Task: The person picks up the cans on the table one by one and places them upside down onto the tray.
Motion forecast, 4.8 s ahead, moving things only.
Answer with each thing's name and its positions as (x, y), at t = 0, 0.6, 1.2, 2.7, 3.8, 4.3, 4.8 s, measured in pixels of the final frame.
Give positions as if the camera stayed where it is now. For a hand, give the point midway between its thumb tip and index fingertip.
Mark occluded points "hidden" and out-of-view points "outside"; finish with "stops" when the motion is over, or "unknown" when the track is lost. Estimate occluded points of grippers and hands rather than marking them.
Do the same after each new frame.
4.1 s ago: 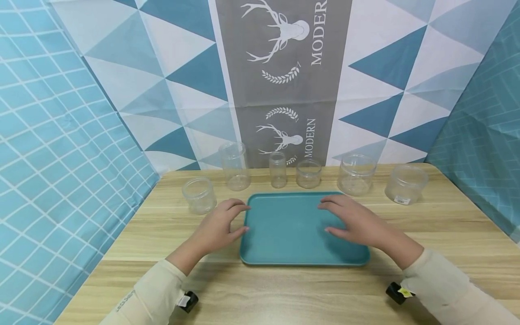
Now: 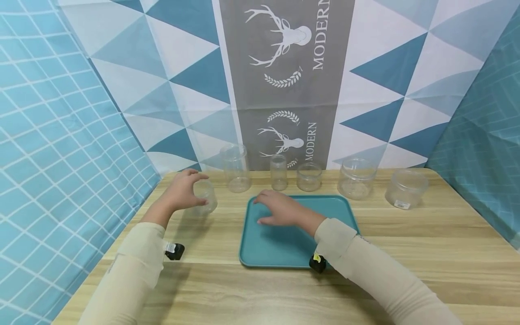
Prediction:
clear plastic jar: (202, 197) (202, 197) (203, 196) (213, 196) (232, 195) (241, 195) (252, 191)
left hand: (201, 189) (200, 190) (200, 190) (210, 190) (227, 190) (235, 191) (243, 188)
right hand: (251, 214) (239, 214) (231, 213) (232, 204) (255, 195) (262, 192) (268, 185)

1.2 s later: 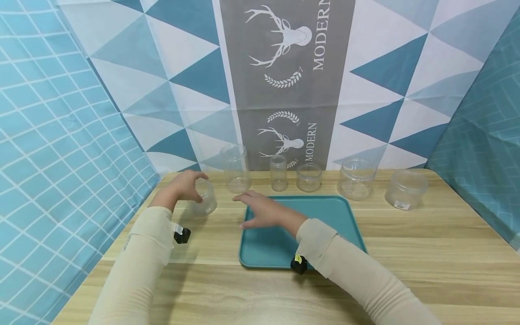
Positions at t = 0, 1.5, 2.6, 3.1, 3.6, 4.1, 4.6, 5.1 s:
clear plastic jar: (202, 197) (213, 197) (232, 195) (241, 195) (252, 192) (258, 192) (265, 192) (278, 194)
left hand: (199, 190) (209, 190) (227, 191) (235, 192) (243, 188) (251, 189) stops
right hand: (231, 214) (232, 205) (255, 195) (262, 193) (268, 185) (271, 184) (278, 185) (289, 185)

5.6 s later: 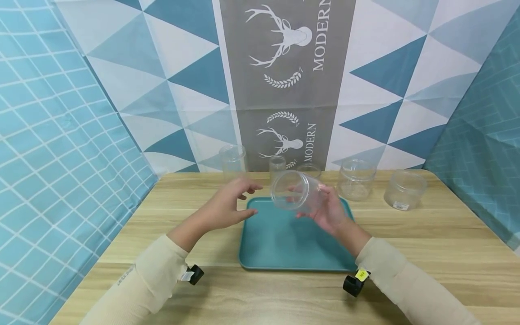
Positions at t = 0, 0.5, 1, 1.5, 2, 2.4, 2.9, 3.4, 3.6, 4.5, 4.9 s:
clear plastic jar: (296, 192) (311, 190) (323, 191) (333, 194) (342, 196) (343, 197) (344, 199) (341, 202) (338, 202) (333, 206) (335, 207)
left hand: (255, 200) (253, 202) (253, 206) (249, 211) (245, 216) (241, 220) stops
right hand: (304, 181) (320, 176) (331, 177) (340, 177) (346, 179) (344, 182) (346, 181) (339, 184) (335, 185) (320, 197) (320, 199)

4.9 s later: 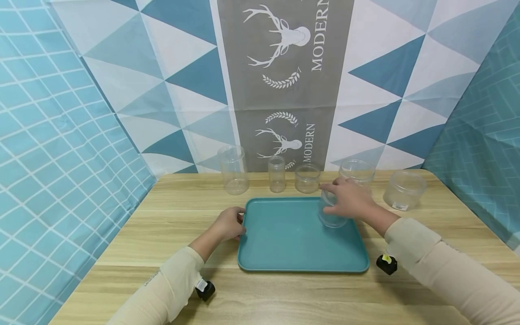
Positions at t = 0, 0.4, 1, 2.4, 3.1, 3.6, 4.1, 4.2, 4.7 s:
left hand: (239, 223) (239, 223) (239, 223) (246, 223) (260, 231) (273, 239) (288, 243) (290, 243) (300, 246)
right hand: (319, 199) (319, 199) (318, 199) (329, 197) (352, 198) (372, 195) (394, 188) (398, 187) (408, 185)

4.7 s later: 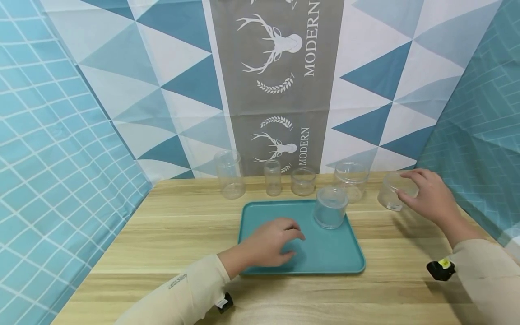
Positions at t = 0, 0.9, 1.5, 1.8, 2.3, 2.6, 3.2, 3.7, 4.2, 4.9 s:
clear plastic jar with white label: (397, 191) (397, 191) (397, 191) (397, 193) (399, 196) (397, 198) (394, 203) (391, 207) (390, 208) (383, 209)
left hand: (296, 248) (320, 255) (337, 259) (340, 256) (347, 255) (353, 255) (355, 249) (354, 241) (354, 233) (346, 218)
right hand: (400, 186) (393, 181) (388, 181) (389, 182) (392, 186) (392, 189) (390, 195) (388, 199) (388, 201) (382, 203)

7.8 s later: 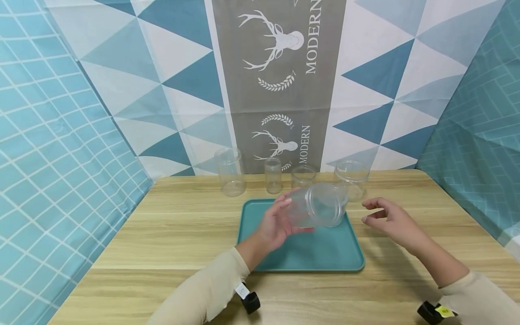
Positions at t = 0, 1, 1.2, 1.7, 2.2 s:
clear plastic jar with white label: (314, 207) (288, 204) (281, 203) stops
left hand: (292, 196) (270, 191) (267, 190) (264, 188) (270, 189)
right hand: (360, 213) (352, 225) (351, 226) (350, 227) (350, 231)

